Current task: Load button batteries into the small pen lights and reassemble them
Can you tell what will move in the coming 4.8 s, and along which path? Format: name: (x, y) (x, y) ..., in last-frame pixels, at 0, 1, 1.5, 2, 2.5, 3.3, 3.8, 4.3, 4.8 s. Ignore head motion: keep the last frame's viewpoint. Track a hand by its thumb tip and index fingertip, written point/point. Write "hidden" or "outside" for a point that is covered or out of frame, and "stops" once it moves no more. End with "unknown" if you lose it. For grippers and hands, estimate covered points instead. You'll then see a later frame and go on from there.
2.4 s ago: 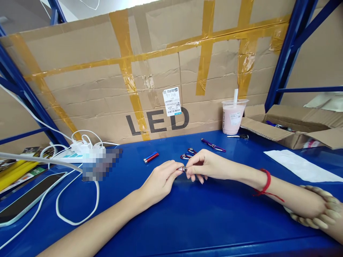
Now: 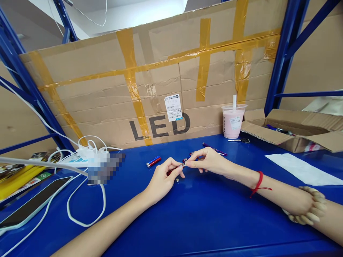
right hand: (185, 164)/(185, 166) (185, 169)/(188, 170) (186, 168)/(188, 173) (186, 166)/(188, 172) (185, 165)/(187, 164) (187, 166)/(187, 166) (184, 170)/(188, 171) (183, 168)/(191, 174) (182, 168)/(188, 170)

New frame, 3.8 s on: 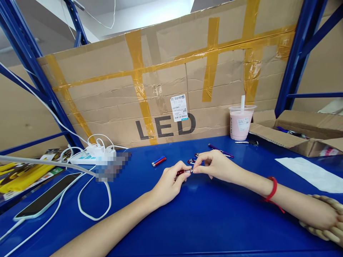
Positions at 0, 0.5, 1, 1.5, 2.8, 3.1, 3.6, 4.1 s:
red pen light body: (182, 172) (181, 170) (182, 170) (180, 171) (182, 172) (182, 173) (180, 169) (172, 166)
small silver end cap: (191, 171) (190, 168) (190, 167) (191, 168) (191, 170) (191, 169) (188, 166) (198, 176)
left hand: (189, 172)/(190, 174) (188, 171)/(189, 173) (189, 169)/(195, 170) (189, 168)/(194, 172) (190, 173)/(190, 170) (190, 173)/(194, 170) (188, 168)/(191, 168) (181, 159)/(183, 160)
right hand: (190, 170)/(194, 172) (189, 168)/(197, 175) (188, 168)/(193, 170) (194, 169)/(192, 167) (190, 171)/(194, 175) (191, 170)/(194, 174) (189, 165)/(191, 168) (197, 163)/(196, 160)

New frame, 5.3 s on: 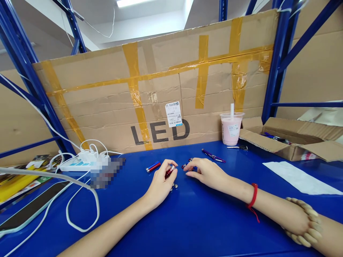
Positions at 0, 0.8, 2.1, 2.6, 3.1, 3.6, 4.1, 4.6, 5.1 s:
red pen light body: (169, 172) (169, 172) (171, 173) (173, 175) (174, 175) (174, 175) (177, 177) (178, 180) (178, 175)
small silver end cap: hidden hidden hidden (182, 171) (183, 165) (183, 171) (186, 175) (185, 178) (183, 175)
left hand: (177, 168)/(178, 167) (177, 169)/(178, 168) (179, 170)/(180, 169) (182, 173)/(181, 171) (183, 174)/(181, 175) (182, 175)/(182, 176) (182, 178)/(183, 180) (182, 179)/(184, 186) (181, 176)/(187, 178)
right hand: (187, 173)/(184, 172) (188, 166)/(186, 170) (183, 180)/(185, 175) (181, 171)/(184, 170) (182, 165)/(180, 165) (182, 171)/(183, 171) (183, 178)/(188, 178) (184, 179)/(191, 188) (180, 172)/(188, 185)

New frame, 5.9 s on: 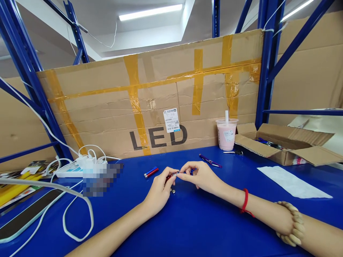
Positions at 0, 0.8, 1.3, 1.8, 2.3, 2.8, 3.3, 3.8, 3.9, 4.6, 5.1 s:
red pen cap with clip: (183, 173) (183, 173) (183, 173) (184, 180) (184, 176) (176, 177) (177, 177) (183, 184) (183, 184) (184, 172) (183, 170)
small silver end cap: (177, 173) (177, 172) (174, 170) (174, 168) (172, 166) (167, 164) (167, 163) (171, 166) (170, 167) (169, 166) hidden
left hand: (176, 175)/(179, 175) (176, 173)/(180, 173) (173, 172)/(176, 172) (173, 170)/(172, 181) (170, 168)/(171, 184) (176, 173)/(170, 180) (174, 171)/(170, 180) (178, 175)/(171, 183) (178, 175)/(171, 183) (174, 171)/(172, 183) (178, 176)/(179, 189)
right hand: (177, 175)/(181, 175) (179, 171)/(178, 173) (187, 178)/(184, 173) (189, 182)/(188, 184) (187, 180)/(186, 181) (181, 180)/(179, 180) (179, 182)/(171, 174) (180, 186)/(181, 186) (180, 186)/(181, 186) (182, 173)/(182, 177) (182, 172)/(176, 169)

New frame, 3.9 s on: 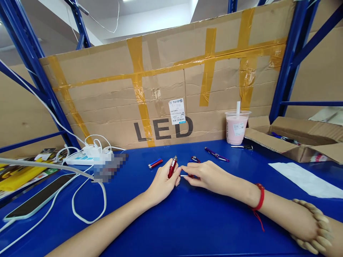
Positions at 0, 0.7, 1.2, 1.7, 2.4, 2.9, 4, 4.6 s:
red pen light body: (173, 168) (172, 165) (181, 169) (179, 162) (187, 153) (204, 152) (207, 154) (207, 154)
red pen cap with clip: (189, 176) (190, 163) (189, 161) (187, 158) (198, 150) hidden (217, 162) (217, 162)
red pen light body: (156, 165) (156, 165) (156, 165) (156, 165) (156, 165) hidden (168, 161) (177, 164)
silver button battery: hidden hidden hidden hidden hidden hidden (173, 185) (184, 177)
left hand: (183, 166)/(176, 174) (179, 162)/(177, 174) (184, 168)/(184, 180) (180, 163)/(181, 173) (181, 163)/(179, 163) (170, 165)/(171, 161) (169, 161)/(169, 161) (179, 165)/(176, 172)
right hand: (185, 177)/(185, 177) (188, 165)/(187, 168) (188, 163)/(181, 160) (187, 162)/(179, 155) (194, 148)/(188, 149) (210, 156)/(203, 154) (184, 199)/(170, 191) (187, 180)/(182, 178)

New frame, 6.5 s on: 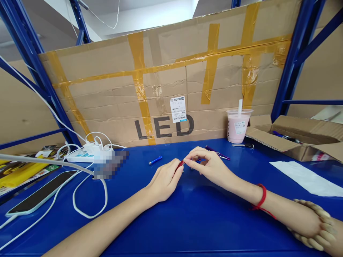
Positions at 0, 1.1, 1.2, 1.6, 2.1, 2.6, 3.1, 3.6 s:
red pen light body: (179, 166) (172, 158) (172, 159) (174, 160) (177, 162) (176, 164) stops
left hand: (182, 166)/(181, 174) (174, 159)/(175, 166) (173, 159)/(174, 166) (177, 159)/(177, 168) (182, 162)/(179, 169) (182, 161)/(178, 172) stops
right hand: (185, 160)/(184, 163) (186, 173)/(181, 168) (186, 176)/(180, 170) (186, 179)/(181, 174) (184, 178)/(182, 176) (188, 176)/(184, 175) (186, 177)/(183, 171) (188, 173)/(186, 173)

